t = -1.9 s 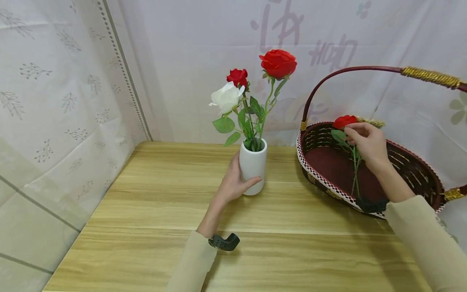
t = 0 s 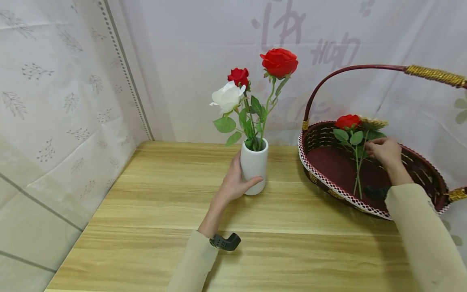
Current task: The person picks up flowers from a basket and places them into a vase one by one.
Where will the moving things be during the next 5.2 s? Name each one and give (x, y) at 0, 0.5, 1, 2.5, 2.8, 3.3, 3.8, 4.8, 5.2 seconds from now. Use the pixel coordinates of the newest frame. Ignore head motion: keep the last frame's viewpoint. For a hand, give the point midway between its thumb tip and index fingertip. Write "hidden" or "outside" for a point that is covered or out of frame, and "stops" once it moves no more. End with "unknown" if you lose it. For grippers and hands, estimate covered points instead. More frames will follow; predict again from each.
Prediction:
beige flower with stem: (367, 136) (366, 137) (367, 137) (377, 130) (381, 127) (388, 121) (391, 115) (382, 109) (375, 110)
right hand: (364, 143) (363, 149) (362, 149) (365, 141) (367, 138) (373, 131) (375, 122) (356, 120) (347, 123)

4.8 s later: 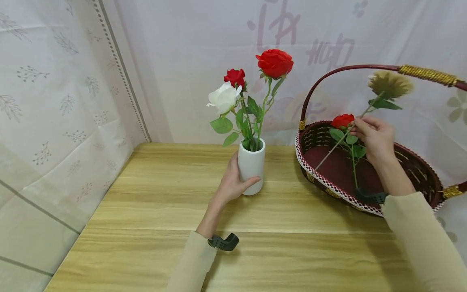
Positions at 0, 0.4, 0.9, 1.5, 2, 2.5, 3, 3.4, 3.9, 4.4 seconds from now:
beige flower with stem: (368, 109) (360, 110) (351, 114) (337, 112) (328, 108) (320, 101) (323, 82) (333, 77) (339, 70) (341, 68)
right hand: (351, 119) (343, 122) (333, 128) (320, 130) (312, 129) (304, 121) (305, 105) (312, 97) (316, 88) (316, 86)

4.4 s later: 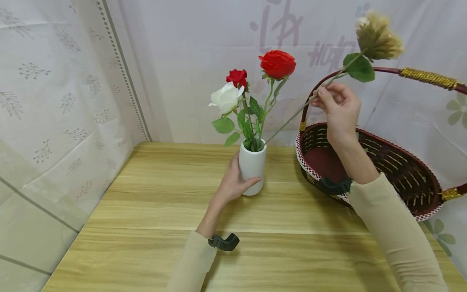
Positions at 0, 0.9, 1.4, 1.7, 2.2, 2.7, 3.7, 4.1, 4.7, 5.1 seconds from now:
beige flower with stem: (344, 70) (321, 82) (310, 87) (304, 92) (298, 98) (293, 100) (282, 104) (280, 105) (277, 107) (276, 108)
right hand: (318, 87) (294, 103) (285, 109) (280, 114) (274, 120) (271, 124) (262, 128) (261, 130) (259, 132) (259, 134)

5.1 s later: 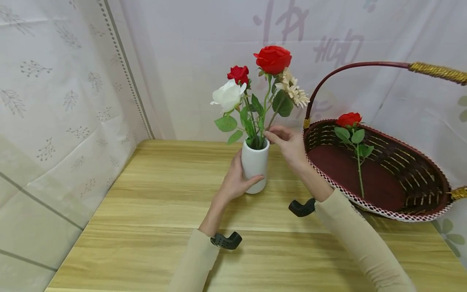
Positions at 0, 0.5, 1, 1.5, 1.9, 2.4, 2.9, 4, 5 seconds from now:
right hand: (261, 132) (263, 132) (266, 132) (268, 134) (275, 136) (290, 133) (310, 128) (354, 119) (360, 134)

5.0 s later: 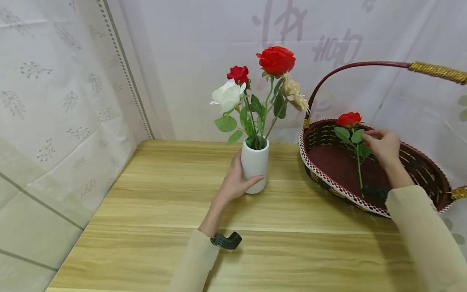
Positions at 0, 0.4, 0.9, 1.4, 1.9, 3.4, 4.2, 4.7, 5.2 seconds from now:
red rose with stem: (358, 144) (358, 144) (357, 144) (358, 145) (362, 143) (377, 116) (367, 110) (352, 115) (339, 121)
right hand: (360, 134) (359, 141) (358, 150) (357, 158) (361, 155) (368, 120) (355, 115) (341, 121) (328, 131)

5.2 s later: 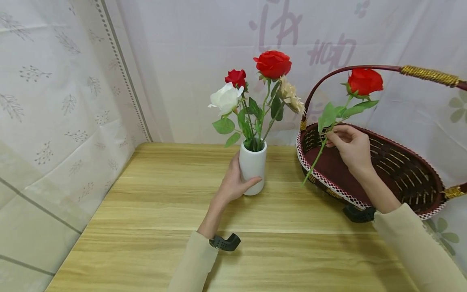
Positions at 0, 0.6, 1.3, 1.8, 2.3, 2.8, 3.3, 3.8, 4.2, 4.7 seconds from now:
red rose with stem: (333, 122) (328, 113) (332, 97) (337, 93) (335, 92) (325, 97) (317, 105) (308, 112) (303, 116) (295, 117)
right hand: (324, 132) (317, 127) (317, 112) (318, 103) (314, 104) (302, 113) (295, 120) (287, 126) (281, 128) (274, 133)

